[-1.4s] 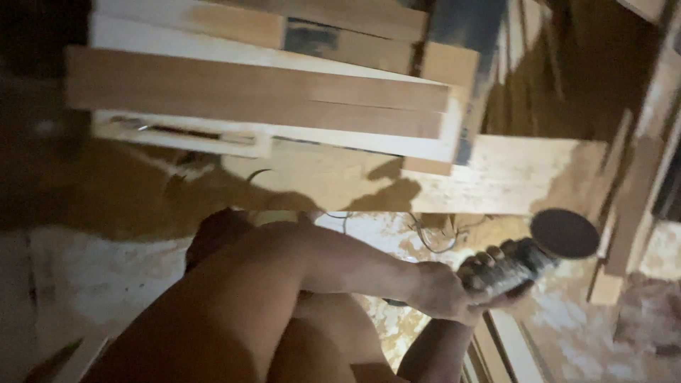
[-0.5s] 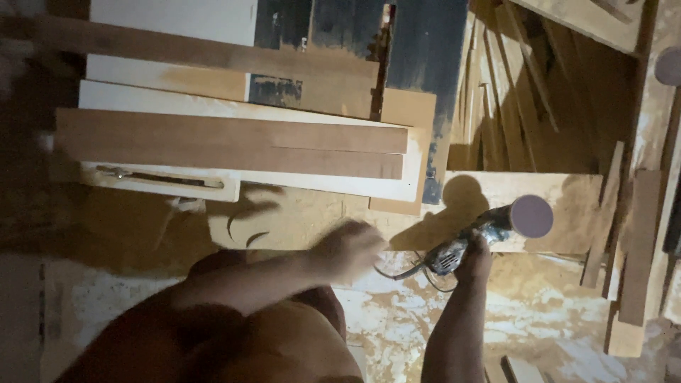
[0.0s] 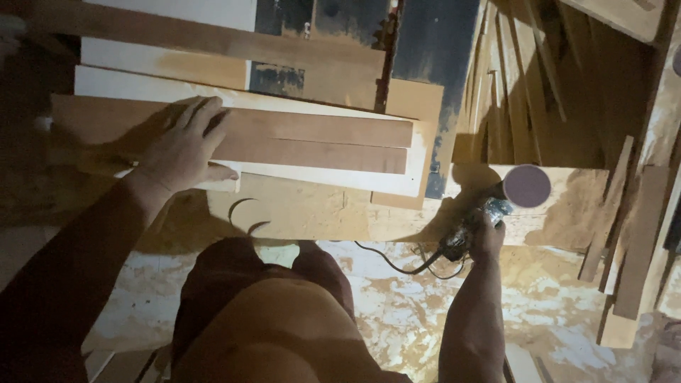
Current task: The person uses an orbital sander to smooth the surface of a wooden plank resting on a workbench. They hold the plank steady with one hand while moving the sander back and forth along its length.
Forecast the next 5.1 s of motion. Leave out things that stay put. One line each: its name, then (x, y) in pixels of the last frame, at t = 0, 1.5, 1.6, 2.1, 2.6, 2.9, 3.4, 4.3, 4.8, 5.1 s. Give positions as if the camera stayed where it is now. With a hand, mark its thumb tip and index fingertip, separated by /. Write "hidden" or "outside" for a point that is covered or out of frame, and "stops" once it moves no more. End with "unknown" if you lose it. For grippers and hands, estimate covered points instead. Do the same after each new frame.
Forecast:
pair of thin brown planks: (234, 133) (240, 136) (220, 140) (122, 153) outside (178, 11) (200, 10) stops
thin brown wooden plank: (208, 40) (208, 40) (208, 40) (172, 24) (123, 39) (148, 94) (212, 133) (272, 127) (260, 121) (258, 111)
thin reddish-brown wooden plank: hidden hidden hidden hidden hidden hidden hidden (268, 154) (259, 151) (252, 150)
left hand: (234, 172)/(230, 117) (227, 166)/(220, 133) (198, 139)/(204, 138) (48, 156)/(46, 111) outside (176, 23)/outside (136, 134)/(134, 107) (158, 133)/(162, 98) (228, 130)/(240, 123) (226, 118)/(239, 109)
right hand: (479, 211)/(485, 218) (389, 253)/(416, 247) (365, 226)/(387, 215) (273, 65)/(272, 36) (224, 90)/(231, 61) (251, 140)/(256, 119) (304, 166)/(317, 140) (438, 242)/(459, 238) (458, 223)/(493, 240) (462, 219)/(487, 229)

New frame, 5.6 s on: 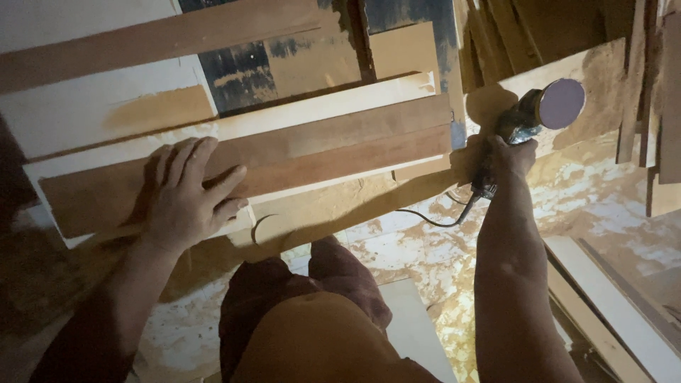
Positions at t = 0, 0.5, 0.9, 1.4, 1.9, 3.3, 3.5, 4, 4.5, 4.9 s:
corded disc sander: (519, 130) (484, 235) (445, 260) (341, 305) (335, 299) (259, 229) (284, 223) (371, 202) (436, 194) (448, 178)
thin brown wooden plank: (253, 150) (234, 154) (214, 158) stops
left hand: (244, 196)/(243, 168) (243, 198)/(238, 166) (362, 349)/(358, 288) outside/(307, 367) (285, 362)/(280, 337) (178, 213)/(158, 178) (175, 216)/(152, 181) stops
right hand: (493, 138)/(521, 145) (462, 231)/(479, 229) (410, 251)/(439, 235) (380, 317)/(346, 267) (349, 311)/(344, 272) (234, 255)/(280, 223) (268, 247)/(305, 224) (351, 222)/(394, 213) (409, 206)/(462, 201) (421, 191)/(474, 181)

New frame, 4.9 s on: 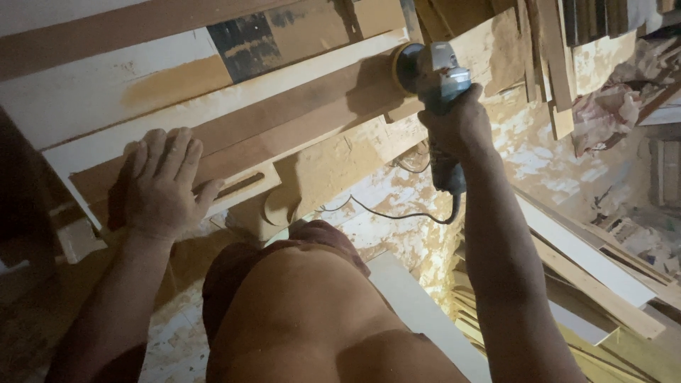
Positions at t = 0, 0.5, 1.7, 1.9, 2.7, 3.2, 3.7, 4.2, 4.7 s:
corded disc sander: (443, 102) (430, 90) (392, 102) (426, 95) (411, 123) (432, 106) (369, 130) (425, 100) (431, 119)
right hand: (425, 116)/(461, 100) (411, 107)/(449, 87) (376, 125)/(411, 96) (408, 110)/(448, 88) (397, 143)/(429, 119) (416, 125)/(453, 103) (355, 157)/(389, 125) (410, 117)/(446, 95) (414, 135)/(452, 117)

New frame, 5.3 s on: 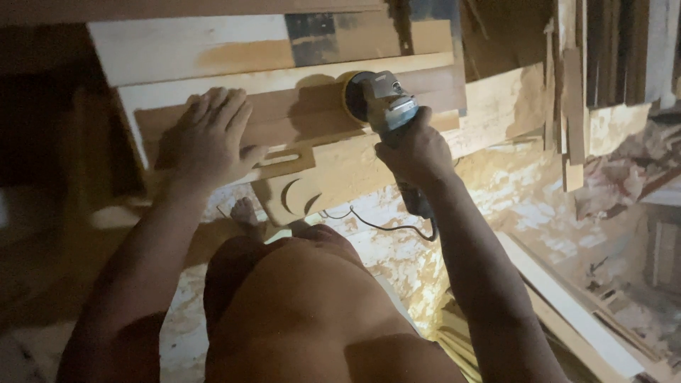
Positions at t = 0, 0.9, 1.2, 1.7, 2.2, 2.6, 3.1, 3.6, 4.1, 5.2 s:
corded disc sander: (397, 126) (315, 124) (299, 126) (280, 123) (392, 111) (469, 112) (509, 186) (480, 214) (483, 204) (308, 157)
thin brown wooden plank: (298, 101) (301, 100) (303, 98) (303, 98) (303, 98) (303, 98) (303, 98) (307, 91) (326, 92) (330, 93)
thin reddish-brown wooden plank: (301, 126) (236, 140) (242, 139) (242, 139) (231, 141) (231, 141) (244, 134) (315, 117) (330, 118) (336, 118)
left hand: (263, 147)/(249, 107) (198, 163)/(181, 125) (199, 158)/(185, 122) (199, 157)/(190, 126) (202, 157)/(182, 121) (203, 163)/(184, 123) (251, 140)/(253, 134) (341, 136)/(345, 109) (223, 162)/(205, 120) (204, 163)/(178, 130)
right hand: (381, 148)/(414, 123) (307, 150)/(334, 121) (295, 153)/(318, 120) (272, 148)/(300, 117) (377, 130)/(410, 107) (449, 123)/(486, 112) (500, 182)/(524, 185) (475, 212)/(493, 216) (470, 208)/(502, 199) (297, 182)/(327, 144)

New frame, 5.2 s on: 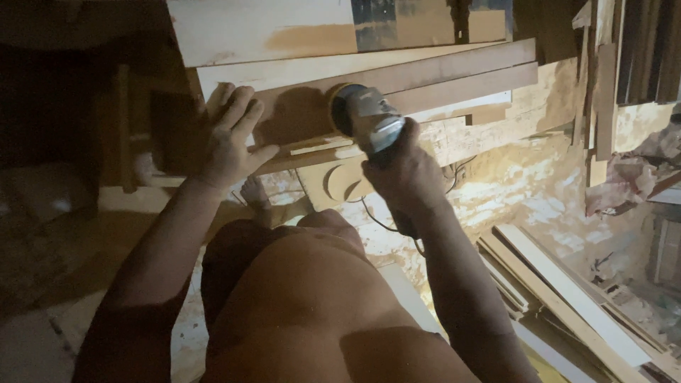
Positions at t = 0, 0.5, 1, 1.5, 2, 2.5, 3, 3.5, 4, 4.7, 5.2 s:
corded disc sander: (381, 143) (361, 146) (386, 135) (326, 117) (386, 105) (372, 120) (499, 108) (569, 130) (499, 224) stops
thin brown wooden plank: (385, 81) (385, 81) (385, 81) (385, 81) (385, 81) (385, 81) (385, 81) (385, 81) (389, 77) (366, 109) (378, 113)
thin reddish-brown wooden plank: (388, 105) (388, 105) (388, 105) (388, 105) (388, 105) (388, 105) (388, 105) (388, 105) (392, 100) (371, 118) (358, 103)
left hand: (276, 145)/(260, 112) (264, 149)/(259, 111) (274, 143)/(257, 108) (248, 135)/(244, 137) (260, 144)/(255, 116) (260, 137)/(255, 113) (278, 143)/(259, 112) (276, 144)/(262, 112) (392, 130)/(401, 75) (378, 120)/(381, 103) (405, 119)/(394, 94)
right hand: (368, 166)/(402, 130) (349, 170)/(384, 131) (377, 164)/(405, 128) (318, 146)/(347, 102) (372, 125)/(408, 94) (361, 148)/(392, 108) (484, 119)/(522, 105) (563, 127)/(588, 127) (496, 208)/(501, 218) (501, 208)/(506, 217) (495, 214)/(500, 221)

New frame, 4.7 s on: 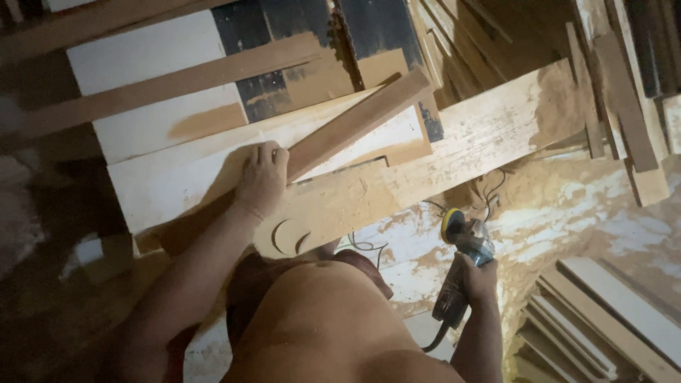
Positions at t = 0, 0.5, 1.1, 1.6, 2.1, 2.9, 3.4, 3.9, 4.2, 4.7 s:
corded disc sander: (463, 264) (462, 267) (462, 264) (454, 263) (451, 265) (424, 288) (412, 277) (337, 178) (358, 171) (380, 158)
thin brown wooden plank: (282, 166) (268, 173) (170, 149) (197, 173) (201, 169) (195, 164) (204, 160) stops
thin reddish-brown wooden plank: (287, 173) (246, 167) (174, 156) (210, 191) (211, 191) (205, 196) (208, 184) (201, 182) stops
left hand: (287, 176)/(279, 161) (280, 177)/(264, 155) (205, 150)/(200, 132) (218, 168)/(226, 183) (249, 183)/(251, 200) (222, 171)/(204, 167) (246, 180)/(235, 155) (248, 178)/(229, 147) (250, 180)/(231, 149) (251, 181)/(235, 150)
right hand: (458, 251)/(478, 259) (450, 258)/(470, 264) (456, 256)/(462, 253) (444, 253)/(463, 251) (440, 258)/(460, 255) (410, 278)/(438, 280) (390, 279)/(440, 269) (314, 194)/(362, 161) (340, 189)/(381, 162) (365, 176)/(404, 150)

